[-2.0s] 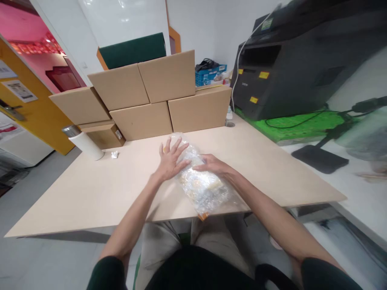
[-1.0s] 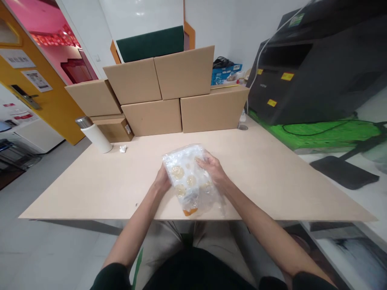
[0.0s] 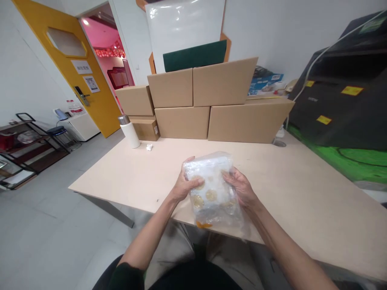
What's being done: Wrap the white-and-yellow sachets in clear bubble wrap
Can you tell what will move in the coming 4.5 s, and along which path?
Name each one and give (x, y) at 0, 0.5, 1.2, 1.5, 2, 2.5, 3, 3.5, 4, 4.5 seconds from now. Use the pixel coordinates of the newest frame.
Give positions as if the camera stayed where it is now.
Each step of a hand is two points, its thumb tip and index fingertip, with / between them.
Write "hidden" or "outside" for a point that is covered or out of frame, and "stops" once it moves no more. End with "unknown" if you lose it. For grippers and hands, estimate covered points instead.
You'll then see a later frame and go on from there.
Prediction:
white-and-yellow sachet: (210, 188) (211, 173) (209, 170) (210, 171) (209, 171) (209, 170) (210, 166) (217, 168) (208, 170) (198, 172)
clear bubble wrap sheet: (213, 193) (215, 178) (211, 175) (212, 175) (210, 175) (210, 174) (211, 170) (221, 177) (211, 165) (213, 168)
left hand: (203, 181)/(193, 160) (206, 161)/(193, 153) (211, 180)/(206, 159) (209, 182)/(206, 159) (202, 189)/(205, 159) (202, 187)/(200, 158) (211, 184)/(214, 172) (209, 175)/(213, 166) unknown
right hand: (222, 175)/(219, 166) (219, 160)/(226, 168) (218, 163)/(215, 156) (218, 162)/(216, 156) (214, 184)/(217, 157) (212, 182)/(219, 158) (225, 168)/(223, 166) (225, 170)/(224, 161) (232, 167)/(233, 159) (241, 164)/(244, 161)

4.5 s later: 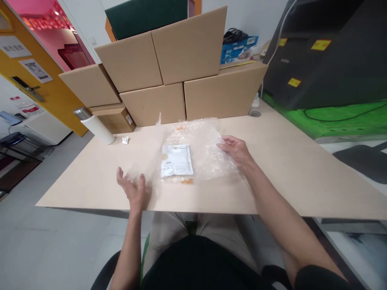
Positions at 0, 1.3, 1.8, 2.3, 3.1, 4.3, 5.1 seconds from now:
white-and-yellow sachet: (177, 160) (152, 165) (149, 166) (146, 165) (177, 157) (179, 162) (197, 150)
clear bubble wrap sheet: (190, 153) (184, 156) (186, 156) (189, 155) (193, 146) (191, 149) (195, 144)
left hand: (143, 174)/(124, 168) (136, 172)/(138, 178) (134, 176)/(136, 180) (136, 173)/(135, 177) (191, 168)/(189, 162) (170, 162)/(162, 152) (219, 163)/(212, 149)
right hand: (217, 144)/(220, 140) (220, 149)/(224, 147) (180, 157)/(176, 151) (148, 174)/(152, 173) (189, 160)/(189, 161) unknown

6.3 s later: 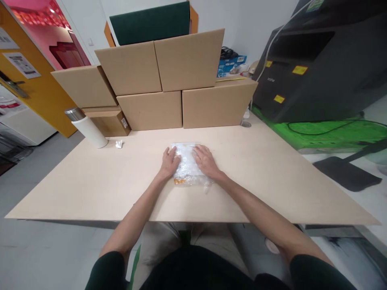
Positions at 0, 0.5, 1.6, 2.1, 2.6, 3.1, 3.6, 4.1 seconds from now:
white-and-yellow sachet: (187, 161) (187, 162) (188, 164) (187, 167) (186, 172) (193, 174) (182, 166) (177, 172)
clear bubble wrap sheet: (190, 166) (189, 166) (191, 168) (188, 171) (186, 167) (195, 172) (200, 163) (200, 164)
left hand: (181, 158)/(175, 148) (183, 177)/(177, 150) (176, 158)/(170, 159) (173, 153)/(168, 158) (175, 158)/(170, 138) (181, 157)/(172, 144) (179, 171)/(179, 150) (181, 198)/(180, 177)
right hand: (193, 155)/(190, 149) (193, 177)/(193, 151) (203, 157)/(202, 155) (205, 164)/(209, 164) (202, 155)/(198, 149) (199, 156)/(198, 155) (208, 151)/(208, 147) (215, 150)/(219, 152)

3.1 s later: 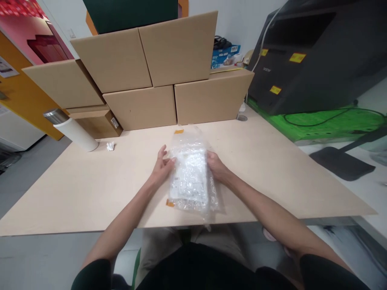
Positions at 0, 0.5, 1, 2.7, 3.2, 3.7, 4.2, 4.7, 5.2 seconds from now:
white-and-yellow sachet: (190, 176) (178, 169) (173, 174) (143, 175) (140, 177) (157, 176) (168, 170) (191, 169) (200, 156)
clear bubble wrap sheet: (192, 173) (197, 164) (196, 164) (183, 169) (186, 165) (178, 163) (186, 157) (195, 158) (201, 153)
left hand: (176, 158)/(166, 144) (174, 174)/(173, 152) (179, 201)/(176, 179) (124, 186)/(126, 191) (124, 186)/(123, 187) (161, 173)/(159, 175) (180, 181)/(176, 174) (187, 168)/(184, 156) (221, 175)/(214, 163)
right hand: (195, 156)/(194, 155) (204, 151)/(204, 146) (211, 148)/(216, 150) (213, 150)/(216, 145) (140, 188)/(144, 186) (158, 168)/(155, 177) (176, 167)/(175, 169) (190, 159)/(185, 164) (207, 145)/(210, 148)

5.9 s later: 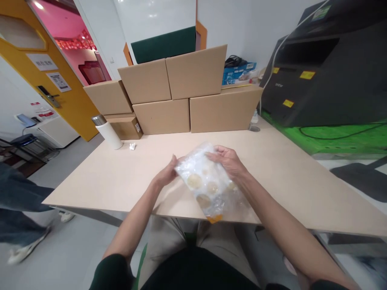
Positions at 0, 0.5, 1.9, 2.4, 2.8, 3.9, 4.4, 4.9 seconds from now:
white-and-yellow sachet: (206, 179) (199, 166) (198, 170) (197, 170) (197, 168) (173, 158) (171, 165) (170, 171)
clear bubble wrap sheet: (210, 184) (201, 170) (199, 167) (199, 168) (200, 167) (194, 160) (187, 163) (189, 164)
left hand: (177, 154)/(195, 158) (188, 163)/(180, 152) (197, 184)/(191, 155) (193, 183)/(189, 155) (193, 182)/(187, 154) (167, 153)/(168, 151) unknown
right hand: (207, 154)/(209, 154) (202, 152)/(203, 147) (193, 176)/(194, 156) (196, 182)/(194, 157) (204, 179)/(202, 152) (218, 146)/(218, 143) (219, 145)/(224, 145) (228, 142)/(232, 143)

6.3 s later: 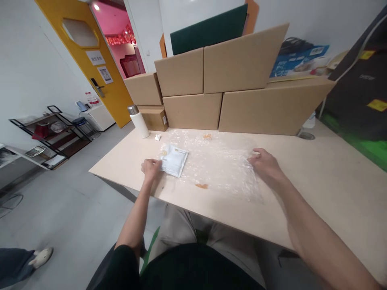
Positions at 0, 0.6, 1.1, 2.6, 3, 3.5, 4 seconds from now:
white-and-yellow sachet: (175, 161) (173, 161) (173, 162) (171, 156) (191, 153) (193, 159) (218, 154)
clear bubble wrap sheet: (207, 164) (202, 162) (202, 162) (198, 158) (206, 153) (208, 151) (222, 147)
left hand: (161, 160)/(160, 165) (159, 165)/(156, 165) (160, 166)/(157, 168) (161, 161)/(159, 160) (199, 162)/(198, 158) (196, 167)/(185, 155) (224, 156)/(222, 147)
right hand: (249, 155)/(249, 147) (183, 163)/(182, 159) (164, 142)/(164, 130) (170, 158)/(171, 163) (197, 148)/(190, 155) (195, 148)/(193, 153) (223, 145)/(217, 151)

